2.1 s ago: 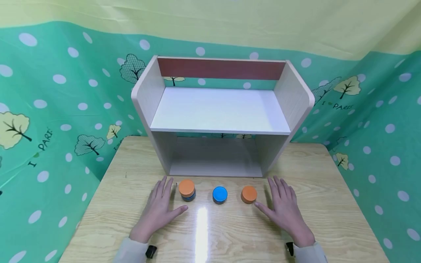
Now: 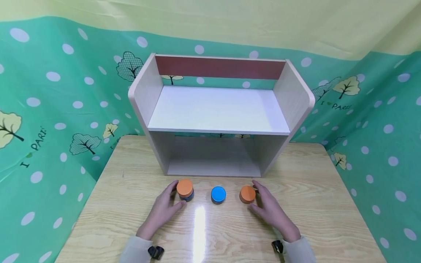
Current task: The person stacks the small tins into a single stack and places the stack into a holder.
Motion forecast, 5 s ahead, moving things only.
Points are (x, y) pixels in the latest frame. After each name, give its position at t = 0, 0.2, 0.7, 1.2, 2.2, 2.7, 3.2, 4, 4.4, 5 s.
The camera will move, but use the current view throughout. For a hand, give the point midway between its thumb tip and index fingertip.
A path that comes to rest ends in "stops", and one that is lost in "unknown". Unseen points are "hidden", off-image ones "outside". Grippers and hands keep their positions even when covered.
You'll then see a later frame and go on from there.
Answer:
orange round tin: (247, 194) (247, 194) (247, 194) (247, 196) (245, 194) (244, 194) (240, 192) (236, 184) (229, 182) (217, 180)
right hand: (250, 194) (249, 194) (248, 194) (248, 195) (246, 194) (244, 193) (241, 190) (236, 184) (229, 182) (216, 179)

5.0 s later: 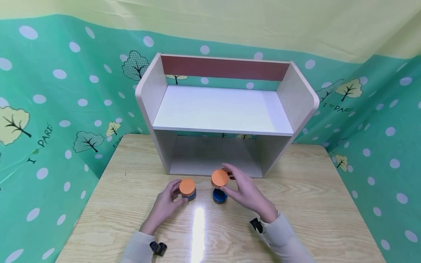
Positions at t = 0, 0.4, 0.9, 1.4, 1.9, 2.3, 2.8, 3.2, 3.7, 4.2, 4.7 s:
orange round tin: (220, 179) (213, 178) (204, 179) (193, 182) (188, 183) stops
right hand: (219, 178) (212, 176) (203, 177) (191, 179) (186, 181) (185, 182) (185, 182) (192, 180) (202, 182) (216, 183) (221, 185)

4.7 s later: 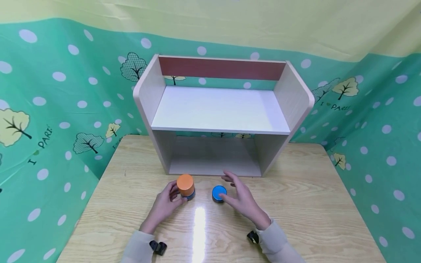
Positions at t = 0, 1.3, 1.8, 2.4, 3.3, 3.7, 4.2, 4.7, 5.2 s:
blue round tin: (219, 194) (219, 194) (219, 194) (218, 195) (217, 194) (216, 194) (215, 192) (212, 192) (211, 190)

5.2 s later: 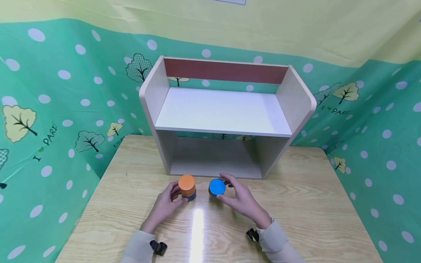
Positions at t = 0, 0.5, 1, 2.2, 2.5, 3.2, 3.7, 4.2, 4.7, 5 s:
blue round tin: (217, 188) (216, 185) (212, 182) (196, 177) (191, 178) (186, 179) stops
right hand: (216, 187) (215, 184) (211, 181) (194, 176) (189, 176) (184, 177) (184, 177) (190, 178) (194, 181) (195, 182)

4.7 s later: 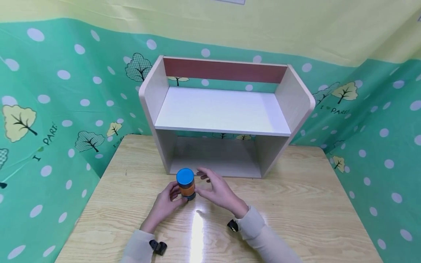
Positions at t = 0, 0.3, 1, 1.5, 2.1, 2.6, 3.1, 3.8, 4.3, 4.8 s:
pair of stacked tins, orange and blue: (188, 195) (188, 195) (188, 195) (188, 195) (188, 196) (188, 196) (189, 196) (190, 197) (196, 196) (202, 197)
orange round tin: (187, 189) (187, 189) (187, 189) (187, 189) (187, 189) (188, 189) (188, 189) (190, 191) (196, 192) (203, 193)
blue round tin: (185, 178) (185, 178) (185, 178) (185, 178) (186, 178) (186, 178) (187, 179) (188, 180) (194, 179) (201, 179)
right hand: (194, 180) (194, 182) (194, 186) (191, 189) (190, 189) (188, 189) (188, 189) (190, 190) (196, 190) (202, 191)

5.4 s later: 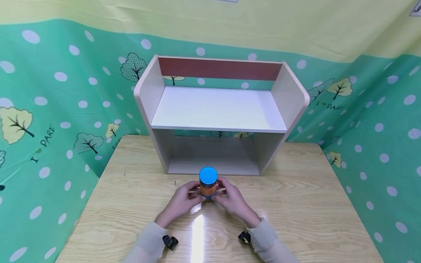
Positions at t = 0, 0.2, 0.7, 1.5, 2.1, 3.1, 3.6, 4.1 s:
pair of stacked tins, orange and blue: (209, 194) (211, 193) (215, 192) (216, 187) (215, 182) (216, 171) (218, 169) (218, 167)
orange round tin: (209, 189) (211, 188) (215, 186) (217, 180) (216, 175) (217, 162) (219, 158) (219, 156)
blue round tin: (209, 177) (211, 176) (216, 173) (218, 167) (219, 162) (219, 147) (221, 142) (221, 140)
left hand: (202, 191) (205, 191) (208, 188) (211, 184) (209, 179) (209, 169) (211, 167) (211, 165)
right hand: (209, 189) (212, 188) (216, 186) (218, 182) (217, 177) (220, 166) (222, 164) (223, 162)

